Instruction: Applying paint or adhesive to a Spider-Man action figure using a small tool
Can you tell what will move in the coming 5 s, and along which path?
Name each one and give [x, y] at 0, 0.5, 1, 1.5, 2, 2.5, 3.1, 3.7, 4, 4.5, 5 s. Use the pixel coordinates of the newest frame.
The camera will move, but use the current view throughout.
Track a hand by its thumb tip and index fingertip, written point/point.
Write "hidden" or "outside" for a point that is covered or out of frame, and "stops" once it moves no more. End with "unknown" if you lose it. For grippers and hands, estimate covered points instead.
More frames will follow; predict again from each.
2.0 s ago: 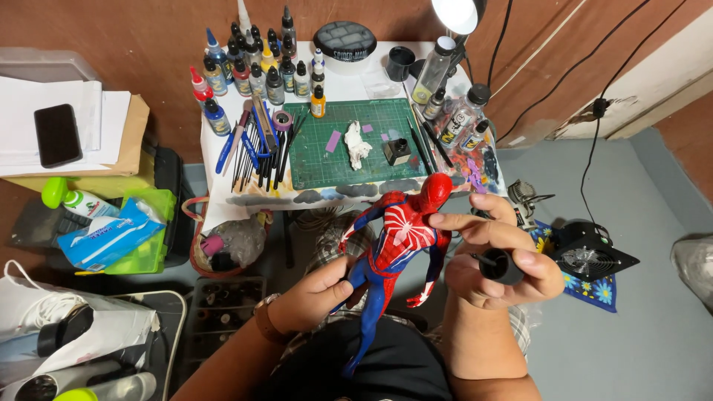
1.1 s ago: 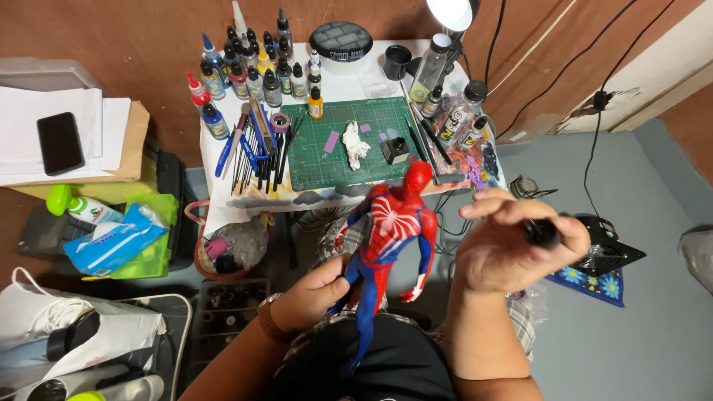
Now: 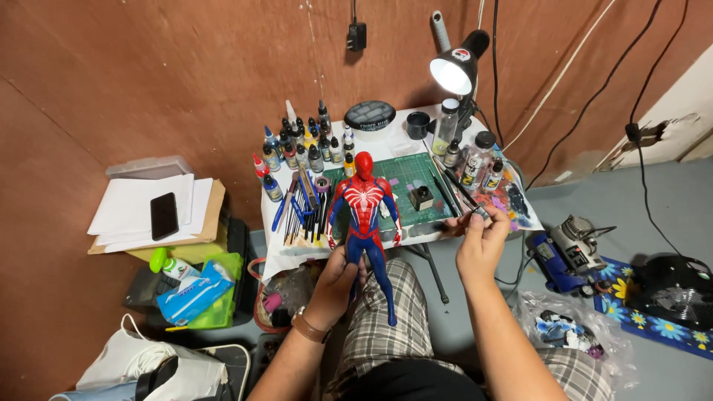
Spider-Man action figure: [363, 229] [357, 235] [357, 241] [359, 245] [379, 264] [403, 286] [406, 289] [417, 296] stops
black bottle cap with applicator brush: [482, 214] [446, 191] [423, 188] [428, 184] [485, 198] [474, 254] [473, 253] [456, 257] stops
left hand: [354, 259]/[362, 262] [343, 260]/[353, 252] [348, 267]/[355, 246] [347, 267]/[363, 260] [368, 287]/[387, 278] [388, 305]/[410, 297] [386, 306]/[407, 304] [393, 313]/[407, 298] stops
right hand: [478, 217]/[485, 209] [440, 193]/[446, 178] [417, 192]/[418, 182] [423, 190]/[425, 176] [482, 205]/[492, 187] [467, 263]/[484, 244] [466, 261]/[483, 243] [448, 266]/[464, 248] [442, 262]/[458, 247] stops

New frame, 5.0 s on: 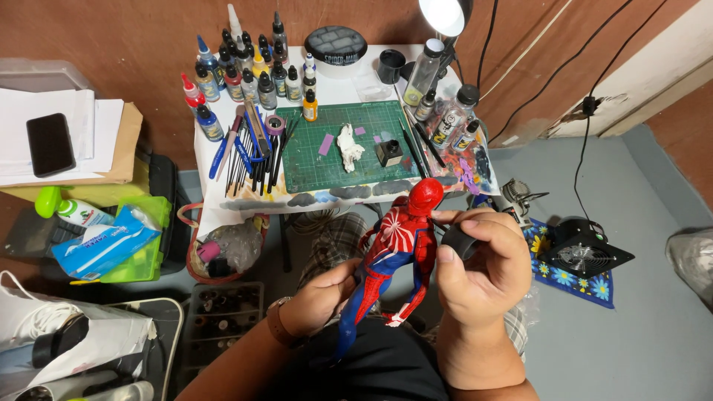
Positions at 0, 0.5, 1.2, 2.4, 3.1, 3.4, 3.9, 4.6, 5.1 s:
black bottle cap with applicator brush: [457, 241] [467, 246] [470, 255] [462, 259] [463, 259] [461, 259] [467, 255] [460, 254] [465, 246]
left hand: [356, 279]/[372, 266] [356, 279]/[372, 266] [355, 276]/[370, 261] [344, 268]/[366, 257] [344, 268]/[366, 257] [344, 267]/[366, 256] [348, 271]/[369, 258] stops
right hand: [445, 245]/[467, 230] [456, 254]/[477, 234] [458, 263]/[479, 243] [443, 264]/[470, 248] [445, 263]/[471, 248] [444, 263]/[469, 247] [449, 260]/[472, 244] [443, 259]/[468, 242] [448, 252]/[472, 235]

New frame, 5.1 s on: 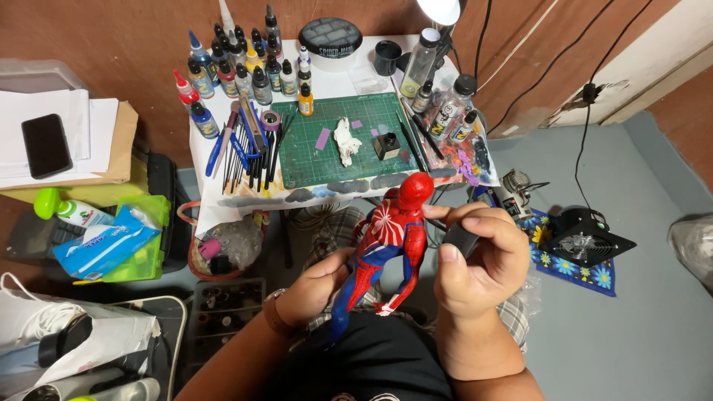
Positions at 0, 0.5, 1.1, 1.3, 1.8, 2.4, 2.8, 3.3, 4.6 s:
black bottle cap with applicator brush: [460, 238] [458, 224] stops
left hand: [349, 269]/[365, 253] [356, 277]/[376, 263] [360, 278]/[380, 266] [358, 279]/[376, 264] stops
right hand: [443, 245]/[468, 227] [446, 229]/[470, 214] [446, 226]/[472, 212] [445, 226]/[470, 212] [445, 227]/[470, 213] [445, 227]/[469, 213] [445, 230]/[468, 215] [444, 229]/[468, 214] [439, 226]/[464, 210]

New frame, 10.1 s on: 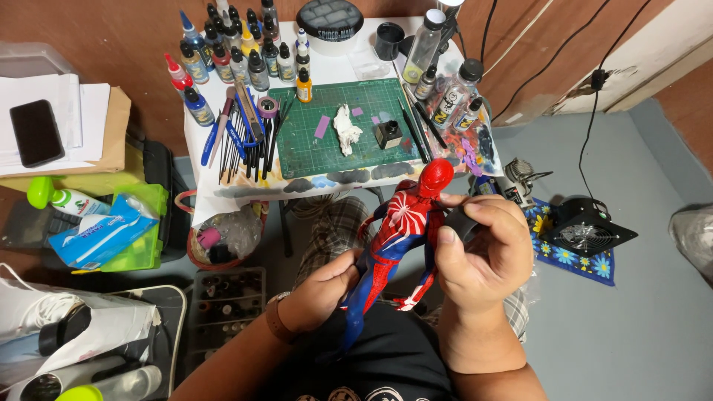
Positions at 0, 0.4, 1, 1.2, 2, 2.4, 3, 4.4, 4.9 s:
Spider-Man action figure: [389, 248] [389, 247] [388, 246] [386, 243] [354, 231] [364, 231] [370, 233] [328, 189] [334, 191]
black bottle cap with applicator brush: [458, 222] [470, 223] [478, 221] [479, 219] [487, 219] [518, 208] [532, 218] [473, 152] [410, 119]
left hand: [357, 267]/[374, 255] [358, 267]/[376, 255] [354, 261]/[372, 248] [353, 261]/[370, 246] [357, 264]/[363, 262] [343, 248]/[356, 232] [340, 245]/[356, 225] [313, 216]/[321, 200] [307, 208]/[332, 202]
right hand: [445, 225]/[470, 212] [459, 231]/[484, 213] [464, 224]/[489, 210] [465, 224]/[488, 208] [478, 224]/[498, 206] [518, 221]/[532, 198] [541, 238]/[549, 206] [462, 159]/[483, 144] [401, 124]/[407, 106]

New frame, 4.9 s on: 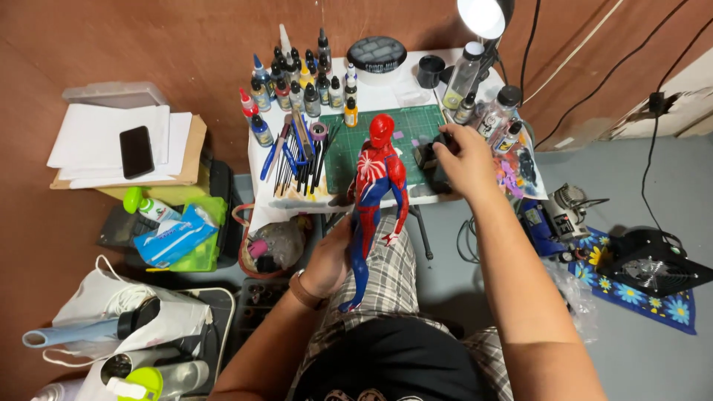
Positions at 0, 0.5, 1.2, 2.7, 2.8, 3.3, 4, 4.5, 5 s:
Spider-Man action figure: [371, 203] [374, 199] [365, 195] [418, 273] [420, 277] [423, 282] stops
black bottle cap with applicator brush: [444, 140] [433, 145] [443, 139] [530, 270] [524, 273] [508, 274] stops
left hand: [347, 217]/[369, 213] [354, 278]/[379, 232] [347, 265]/[376, 232] [379, 316]/[435, 296] [378, 317]/[435, 298] [382, 321]/[432, 287] stops
right hand: [436, 145]/[442, 129] [427, 151]/[429, 138] [431, 144]/[438, 132] [527, 289]/[542, 256] [517, 290]/[536, 261] [494, 281]/[525, 264] [492, 278]/[520, 261] stops

